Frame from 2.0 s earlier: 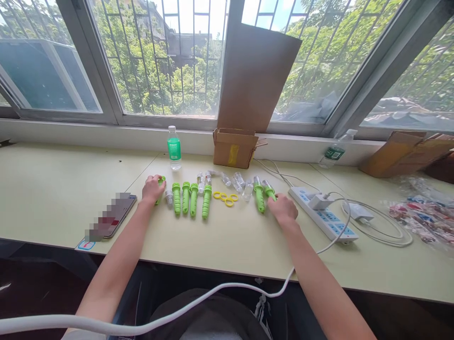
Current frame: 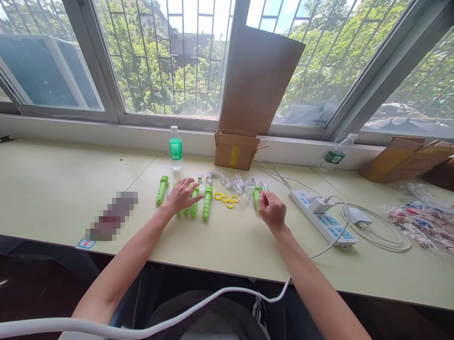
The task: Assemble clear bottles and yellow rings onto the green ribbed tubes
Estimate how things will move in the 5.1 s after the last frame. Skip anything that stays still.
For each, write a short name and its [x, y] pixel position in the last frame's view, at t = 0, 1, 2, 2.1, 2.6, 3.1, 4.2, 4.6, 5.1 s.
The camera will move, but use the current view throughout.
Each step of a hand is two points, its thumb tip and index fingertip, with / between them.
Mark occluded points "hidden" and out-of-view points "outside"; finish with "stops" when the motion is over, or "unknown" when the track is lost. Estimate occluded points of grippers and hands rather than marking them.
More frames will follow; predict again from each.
left hand: [201, 196]/[199, 187] [206, 203]/[205, 191] [205, 202]/[204, 190] [205, 202]/[203, 190] [205, 202]/[203, 189] [212, 195]/[209, 187] [213, 196]/[213, 190] stops
right hand: [263, 197]/[259, 195] [256, 199]/[252, 198] [256, 199]/[253, 198] [256, 199]/[253, 198] [256, 199]/[253, 199] [237, 199]/[234, 199] [232, 200]/[228, 198] stops

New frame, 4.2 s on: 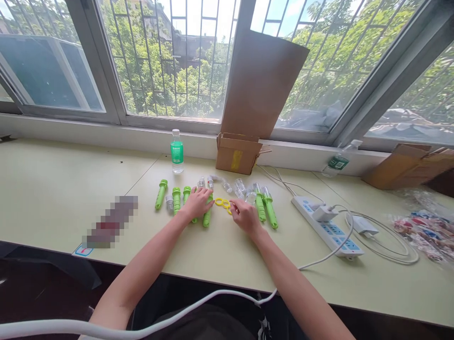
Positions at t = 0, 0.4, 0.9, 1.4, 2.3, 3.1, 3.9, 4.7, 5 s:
green ribbed tube: [208, 210] [208, 210] [208, 210] [208, 210] [206, 213] [220, 223] [230, 205] stops
right hand: [233, 206]/[229, 203] [233, 205]/[229, 203] [232, 205]/[229, 203] [233, 205]/[229, 203] [232, 207]/[228, 205] [214, 226]/[221, 222] [232, 212]/[229, 206] stops

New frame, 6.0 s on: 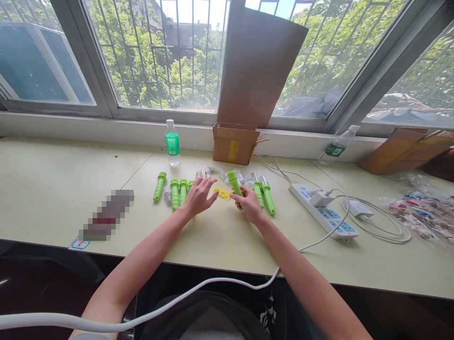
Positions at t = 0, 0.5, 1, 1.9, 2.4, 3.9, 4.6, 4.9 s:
green ribbed tube: [236, 189] [234, 191] [229, 192] [226, 196] stops
yellow ring: [217, 193] [217, 191] [217, 190] [212, 185] stops
left hand: [219, 194]/[218, 183] [225, 205]/[225, 194] [212, 188]/[214, 187] [214, 188]/[216, 181] [215, 190]/[217, 182] [216, 192]/[219, 184] [216, 192]/[217, 184] [216, 192]/[214, 187]

